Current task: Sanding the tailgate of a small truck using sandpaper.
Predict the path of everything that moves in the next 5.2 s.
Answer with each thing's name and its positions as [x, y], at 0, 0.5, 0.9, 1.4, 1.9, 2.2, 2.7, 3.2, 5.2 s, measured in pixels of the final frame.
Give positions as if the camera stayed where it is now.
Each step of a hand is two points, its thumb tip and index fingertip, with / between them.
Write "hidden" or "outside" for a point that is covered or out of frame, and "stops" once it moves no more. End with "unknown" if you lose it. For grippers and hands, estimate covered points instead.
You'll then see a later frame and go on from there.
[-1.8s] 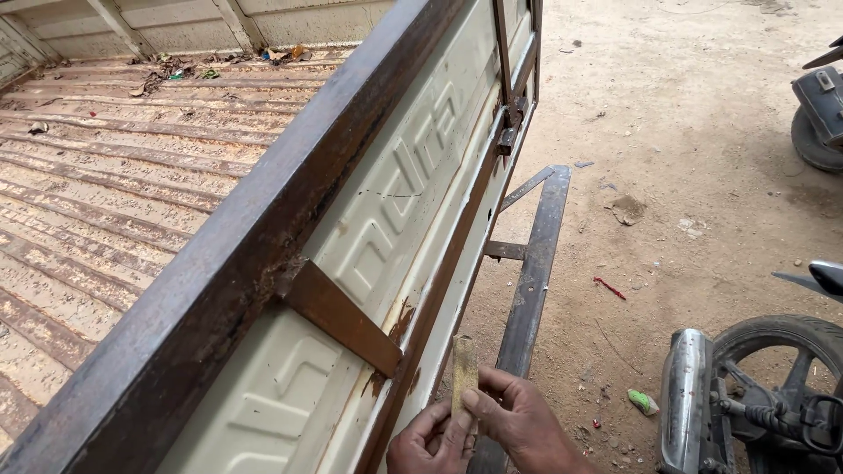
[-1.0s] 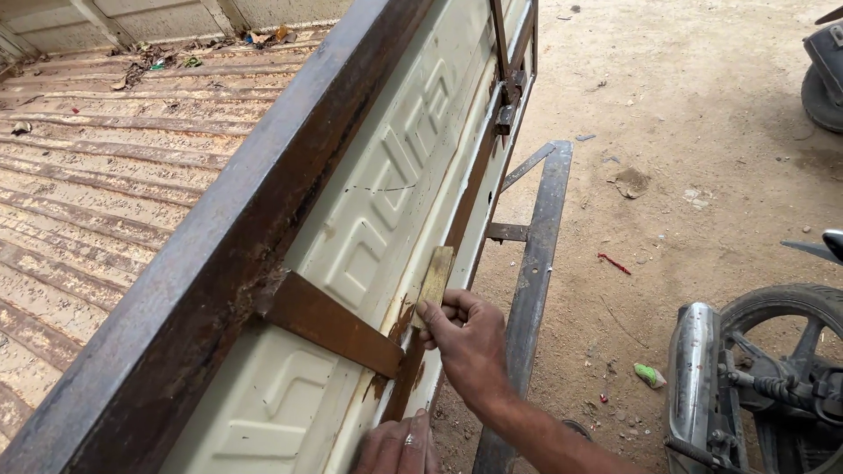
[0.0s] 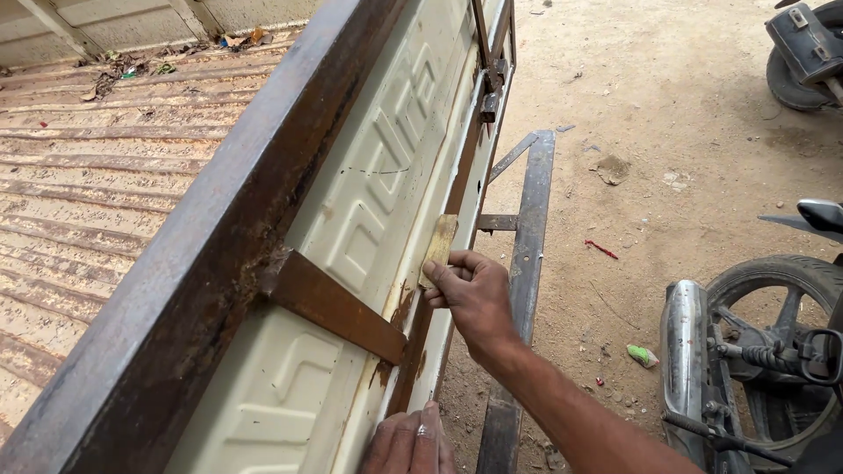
folded tan sandpaper: [439, 248] [424, 290] [436, 261] [466, 365] [445, 254] [440, 264] [446, 265] [434, 269] [439, 296]
left hand: [432, 425]/[427, 405] [435, 431]/[428, 411] [433, 422]/[425, 397] [458, 360]/[441, 350] [409, 300]/[367, 299] [396, 314]/[345, 324] [399, 314]/[347, 331] [398, 306]/[346, 320] [407, 372]/[325, 379]
right hand: [422, 284]/[421, 282] [417, 314]/[418, 315] [427, 289]/[427, 290] [466, 379]/[468, 340] [429, 263]/[437, 275] [419, 274]/[432, 274] [420, 270]/[430, 272] [410, 270]/[421, 266] [437, 273]/[435, 278]

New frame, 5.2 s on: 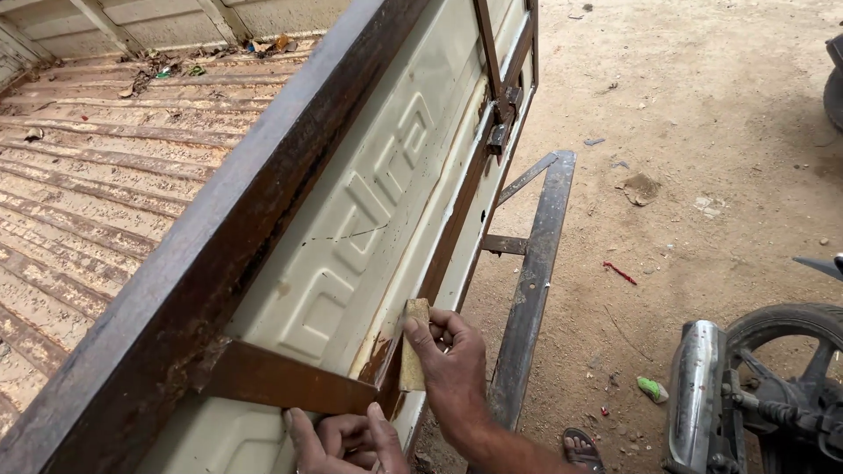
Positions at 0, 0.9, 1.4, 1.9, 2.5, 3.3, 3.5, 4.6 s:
folded tan sandpaper: [414, 344] [468, 248] [465, 217] [477, 193] [467, 223] [478, 213] [480, 189] [455, 269]
left hand: [376, 418]/[290, 417] [394, 401]/[363, 417] [415, 333]/[357, 357] [413, 270]/[391, 295] [403, 315]/[408, 359] [403, 318]/[404, 358] [403, 322]/[402, 362] [406, 304]/[406, 338]
right hand: [412, 320]/[413, 323] [470, 234]/[472, 240] [463, 211]/[467, 219] [479, 193]/[463, 190] [471, 216]/[465, 224] [484, 212]/[477, 222] [483, 192]/[476, 208] [462, 255]/[457, 255]

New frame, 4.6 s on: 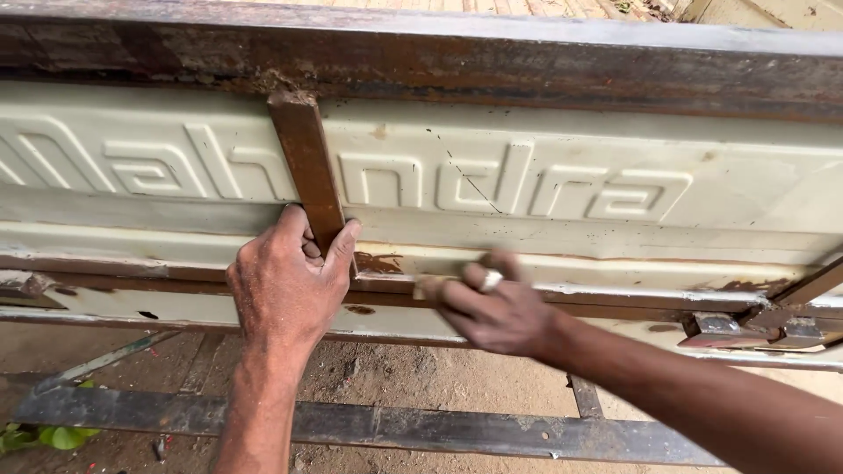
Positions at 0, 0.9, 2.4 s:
folded tan sandpaper: [433, 287] [583, 290] [392, 344]
left hand: [353, 234]/[319, 245] [374, 228]/[336, 240] [401, 322]/[389, 326]
right hand: [457, 292]/[445, 282] [564, 287]/[560, 278] [431, 380]/[441, 366]

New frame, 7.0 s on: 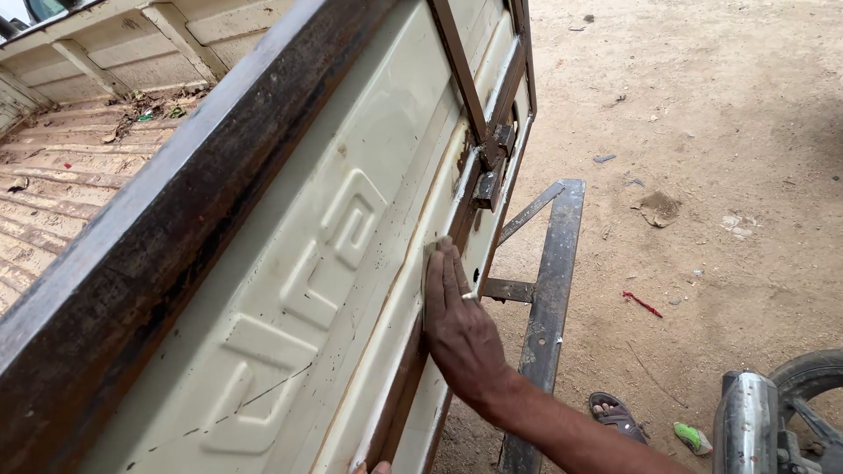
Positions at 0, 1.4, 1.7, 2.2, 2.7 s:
folded tan sandpaper: [432, 261] [413, 401] [520, 331] [486, 252] [465, 209]
right hand: [443, 348]/[434, 300] [441, 397]/[432, 359] [524, 341]/[524, 317] [494, 240]/[491, 230] [469, 203]/[466, 212]

